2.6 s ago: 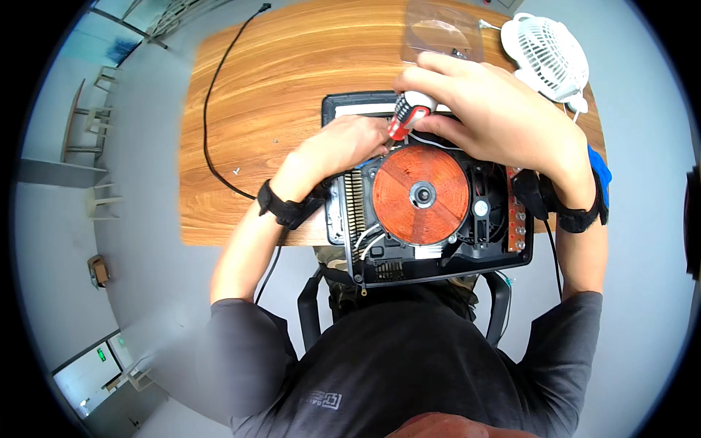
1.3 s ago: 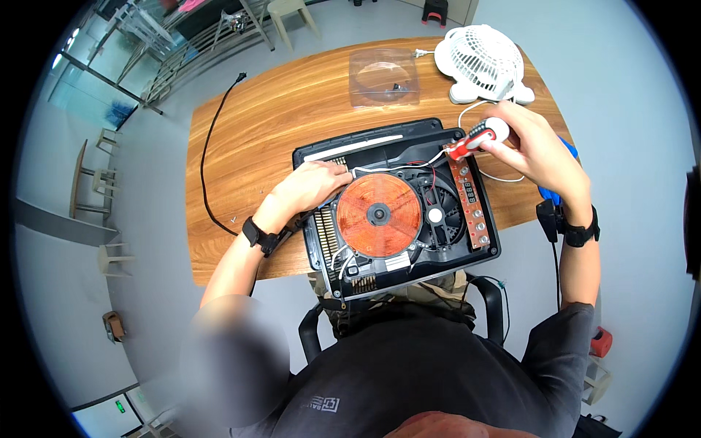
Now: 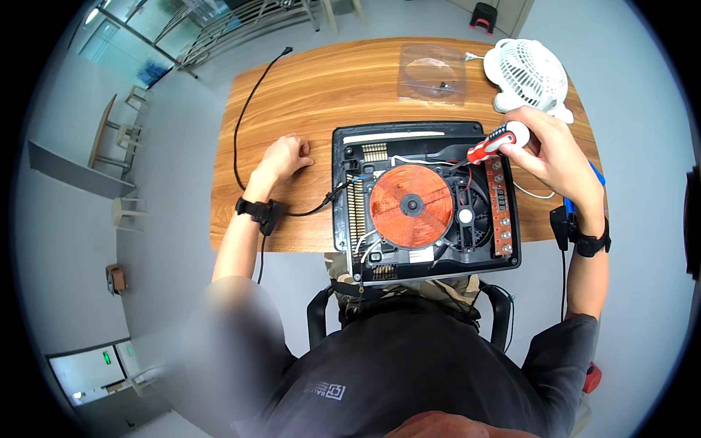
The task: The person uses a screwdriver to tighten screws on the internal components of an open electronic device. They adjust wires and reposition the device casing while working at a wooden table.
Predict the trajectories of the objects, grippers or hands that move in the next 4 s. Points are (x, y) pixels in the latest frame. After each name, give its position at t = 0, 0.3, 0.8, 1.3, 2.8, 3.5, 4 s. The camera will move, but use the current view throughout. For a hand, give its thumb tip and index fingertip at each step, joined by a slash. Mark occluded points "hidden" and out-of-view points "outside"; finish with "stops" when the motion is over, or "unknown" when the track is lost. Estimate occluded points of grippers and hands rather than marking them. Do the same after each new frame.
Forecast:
red and white screwdriver: (495, 143) (509, 139) (524, 126) (524, 124) (514, 133) (525, 142) (531, 136)
clear plastic tray: (432, 73) (432, 73) (428, 76) (423, 82) (419, 87) stops
left hand: (310, 160)/(303, 155) (366, 112)/(365, 100) (413, 106)/(417, 99) (407, 103)/(415, 101) (421, 109)/(426, 107) (427, 109)/(428, 110) (421, 88)/(420, 88)
right hand: (505, 149)/(512, 132) (517, 143)/(524, 130) (534, 134)/(537, 114) (533, 136)/(538, 109) (520, 148)/(530, 120) (534, 149)/(548, 122) (547, 141)/(555, 111)

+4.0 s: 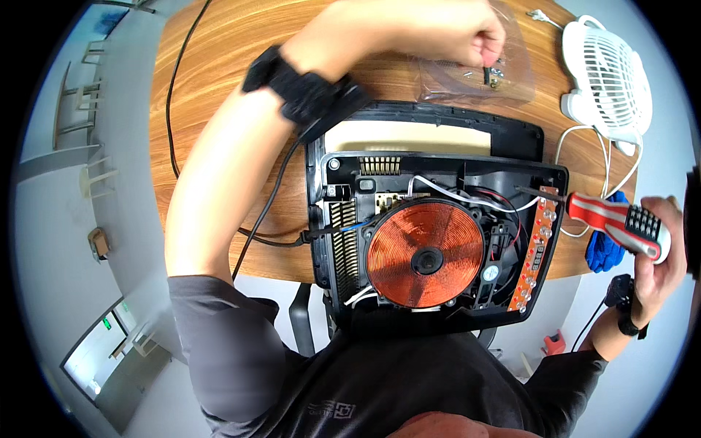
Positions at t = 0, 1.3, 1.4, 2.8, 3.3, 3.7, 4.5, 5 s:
red and white screwdriver: (613, 220) (539, 397) (539, 396) (489, 338) (526, 314) (520, 278) (447, 196) (446, 202)
small metal screw: hidden (414, 279) (414, 279) (401, 237) (414, 339) (414, 307) hidden hidden
left hand: (482, 59)/(478, 57) (411, 286)/(417, 272) (414, 286)/(421, 272) (399, 246)/(405, 230) (384, 243)/(374, 209) (377, 262)/(369, 239) (384, 263)/(373, 236) (384, 265)/(370, 249)
right hand: (630, 260)/(651, 205) (538, 410)/(568, 381) (538, 409)/(567, 379) (464, 362)/(522, 313) (503, 344)/(552, 281) (494, 304)/(541, 256) (424, 228)/(479, 182) (425, 230)/(469, 176)

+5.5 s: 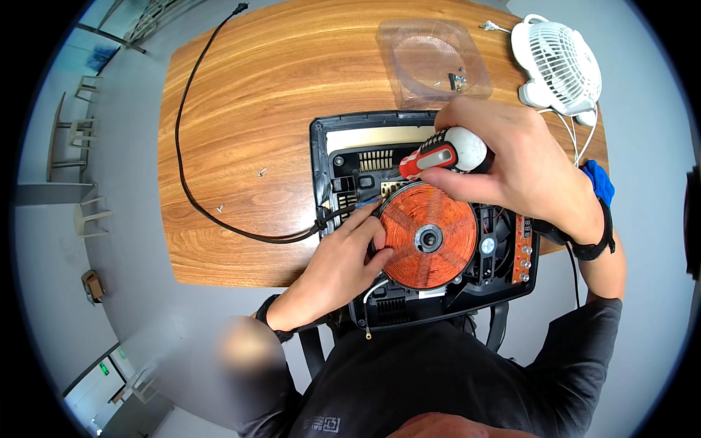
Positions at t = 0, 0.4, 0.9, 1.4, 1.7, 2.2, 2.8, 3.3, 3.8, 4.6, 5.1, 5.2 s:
red and white screwdriver: (440, 154) (441, 156) (441, 163) (434, 165) (415, 167) (402, 160) (399, 150) (413, 152) (406, 145) (404, 145) (411, 149) (411, 147)
left hand: (390, 252)/(372, 245) (389, 253)/(374, 246) (391, 253)/(374, 246) (391, 254)/(375, 247) (391, 252)/(375, 245) (367, 220)/(348, 210) (405, 175)/(391, 146) (408, 178)/(387, 160) (409, 173)/(388, 148) (421, 178)/(399, 143) (415, 173)/(396, 140) (419, 175)/(403, 137)
right hand: (431, 180)/(453, 137) (434, 181)/(445, 135) (433, 190)/(442, 139) (426, 190)/(435, 141) (407, 195)/(425, 147) (382, 194)/(421, 148) (410, 186)/(406, 138) (407, 188)/(412, 129) (399, 183)/(420, 132) (391, 182)/(403, 139) (415, 177)/(414, 141) (404, 171)/(417, 137)

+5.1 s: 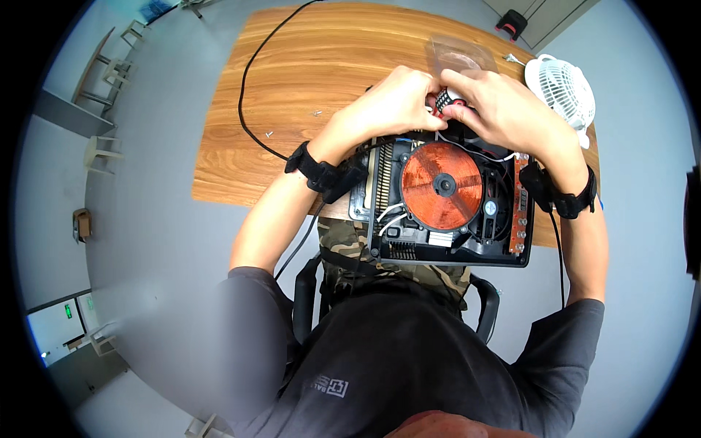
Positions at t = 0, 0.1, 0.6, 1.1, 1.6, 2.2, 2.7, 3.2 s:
red and white screwdriver: (445, 102) (445, 101) (447, 104) (449, 110) (445, 103) (444, 102) (448, 114) (478, 90)
left hand: (443, 126)/(433, 104) (446, 126)/(438, 101) (440, 126)/(429, 112) (448, 128)/(442, 106) (442, 128)/(430, 112) (440, 126)/(428, 107) (422, 139)/(424, 107) (403, 144)/(399, 140)
right hand: (448, 108)/(450, 90) (441, 106)/(450, 93) (441, 115)/(452, 94) (452, 122)/(448, 98) (445, 123)/(448, 92) (438, 119)/(452, 91) (442, 121)/(459, 98) (477, 86)/(495, 77)

